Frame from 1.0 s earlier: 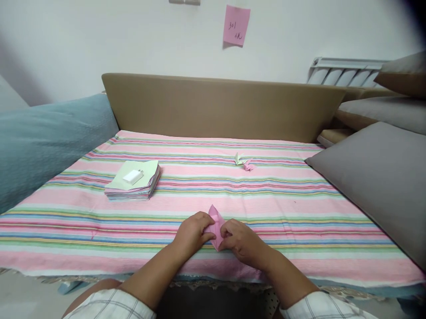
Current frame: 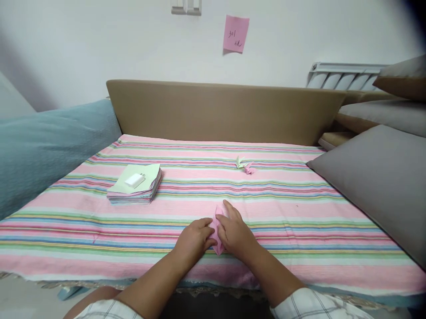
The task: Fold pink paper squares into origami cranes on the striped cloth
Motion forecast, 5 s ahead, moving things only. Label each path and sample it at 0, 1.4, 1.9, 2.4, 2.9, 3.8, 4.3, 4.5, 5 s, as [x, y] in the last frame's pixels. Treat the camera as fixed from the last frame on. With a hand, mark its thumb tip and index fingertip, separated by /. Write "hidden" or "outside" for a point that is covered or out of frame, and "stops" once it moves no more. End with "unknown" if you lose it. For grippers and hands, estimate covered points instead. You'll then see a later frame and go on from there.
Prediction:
left hand: [214, 241]/[214, 235] [214, 244]/[216, 234] [213, 243]/[212, 218] [215, 244]/[212, 230] [216, 242]/[214, 232] [215, 241]/[219, 228] [215, 241]/[219, 224] [216, 240]/[219, 224] [215, 241]/[218, 228]
right hand: [221, 227]/[216, 219] [226, 211]/[219, 204] [222, 222]/[218, 228] [222, 223]/[218, 228] [222, 224]/[217, 228] [223, 223]/[217, 215] [221, 223]/[217, 212] [221, 225]/[214, 215] [218, 226]/[214, 214]

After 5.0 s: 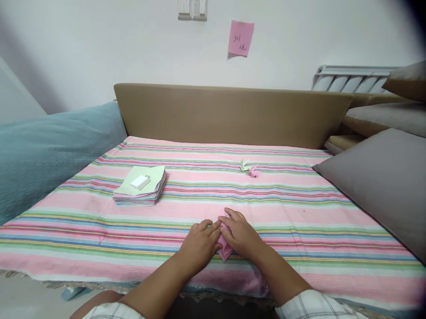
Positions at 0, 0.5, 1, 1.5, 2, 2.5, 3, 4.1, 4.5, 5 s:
left hand: [220, 245]/[223, 232] [219, 243]/[223, 231] [219, 245]/[222, 232] [219, 246]/[222, 224] [220, 245]/[225, 234] [221, 245]/[225, 241] [219, 251]/[228, 253] [213, 248]/[228, 251] [214, 251]/[230, 253] [220, 251]/[227, 237]
right hand: [223, 229]/[218, 217] [221, 224]/[218, 216] [220, 226]/[219, 210] [236, 222]/[229, 214] [234, 234]/[225, 231] [231, 233]/[228, 237] stops

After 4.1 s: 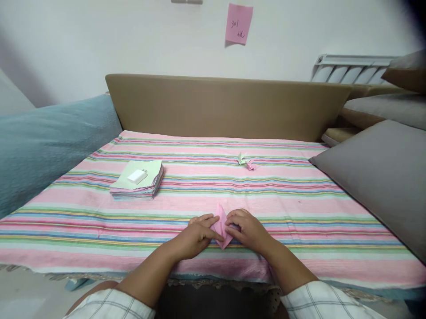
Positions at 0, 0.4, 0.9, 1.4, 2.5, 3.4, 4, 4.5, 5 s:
left hand: [210, 238]/[225, 241] [212, 242]/[227, 243] [217, 241]/[224, 228] [216, 235]/[226, 234] [216, 229]/[212, 226] [213, 227]/[208, 227] [213, 227]/[207, 228] [207, 225]/[208, 218] [200, 225]/[210, 218]
right hand: [227, 229]/[225, 227] [227, 228]/[226, 228] [228, 227]/[226, 226] [231, 221]/[228, 202] [225, 228]/[224, 224] [222, 227]/[226, 227] [223, 227]/[225, 218] [222, 228]/[219, 218] [222, 228]/[219, 218]

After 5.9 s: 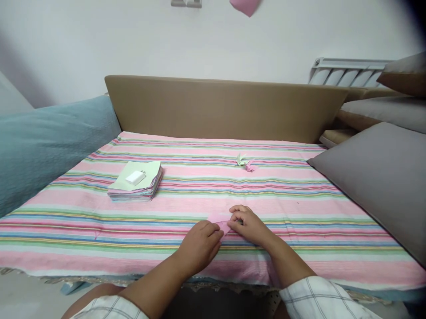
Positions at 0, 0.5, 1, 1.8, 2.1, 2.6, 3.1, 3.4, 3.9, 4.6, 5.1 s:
left hand: [220, 242]/[226, 237] [221, 241]/[229, 234] [221, 242]/[229, 234] [220, 242]/[229, 235] [220, 242]/[228, 236] [220, 243]/[229, 235] [221, 242]/[229, 235] [220, 243]/[229, 235] [220, 242]/[231, 232] [216, 242]/[220, 238] [204, 236]/[199, 242]
right hand: [229, 223]/[231, 226] [229, 225]/[231, 227] [231, 224]/[234, 226] [233, 222]/[235, 224] [231, 226]/[237, 223] [238, 221]/[240, 217] [235, 221]/[235, 207] [235, 224]/[231, 206] [229, 229]/[229, 206] [231, 228]/[224, 215] [232, 228]/[223, 217]

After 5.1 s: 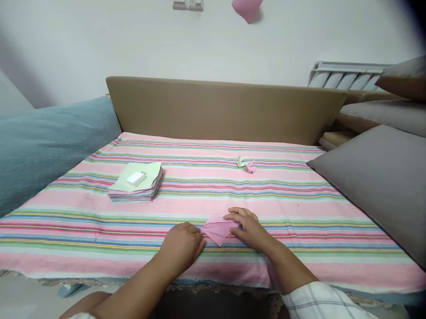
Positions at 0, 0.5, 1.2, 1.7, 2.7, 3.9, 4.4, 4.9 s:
left hand: [205, 238]/[200, 243] [227, 276]/[228, 256] [219, 267]/[221, 246] [205, 259]/[206, 242] [220, 267]/[223, 251] [218, 267]/[221, 246] [206, 246]/[201, 245] [223, 255]/[218, 235]
right hand: [232, 230]/[224, 218] [233, 230]/[223, 220] [229, 231]/[224, 220] [230, 230]/[224, 221] [230, 230]/[225, 219] [225, 236]/[224, 235] [226, 236]/[224, 234] [227, 224]/[228, 231]

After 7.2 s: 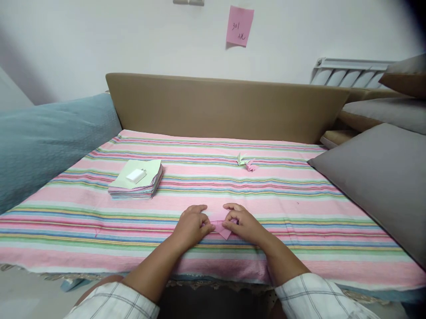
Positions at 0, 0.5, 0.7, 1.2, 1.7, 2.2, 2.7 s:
pink origami paper being folded: [219, 225] [218, 224] [218, 225] [223, 223] [225, 223] [225, 222] [226, 219]
left hand: [213, 227]/[208, 229] [210, 226]/[205, 227] [210, 226]/[205, 227] [215, 227]/[221, 227] [218, 233]/[227, 229] stops
right hand: [223, 224]/[225, 227] [224, 225]/[227, 227] [224, 225]/[227, 227] [230, 221]/[232, 225] [228, 223]/[233, 222] [231, 224]/[235, 217] [241, 211]/[240, 214]

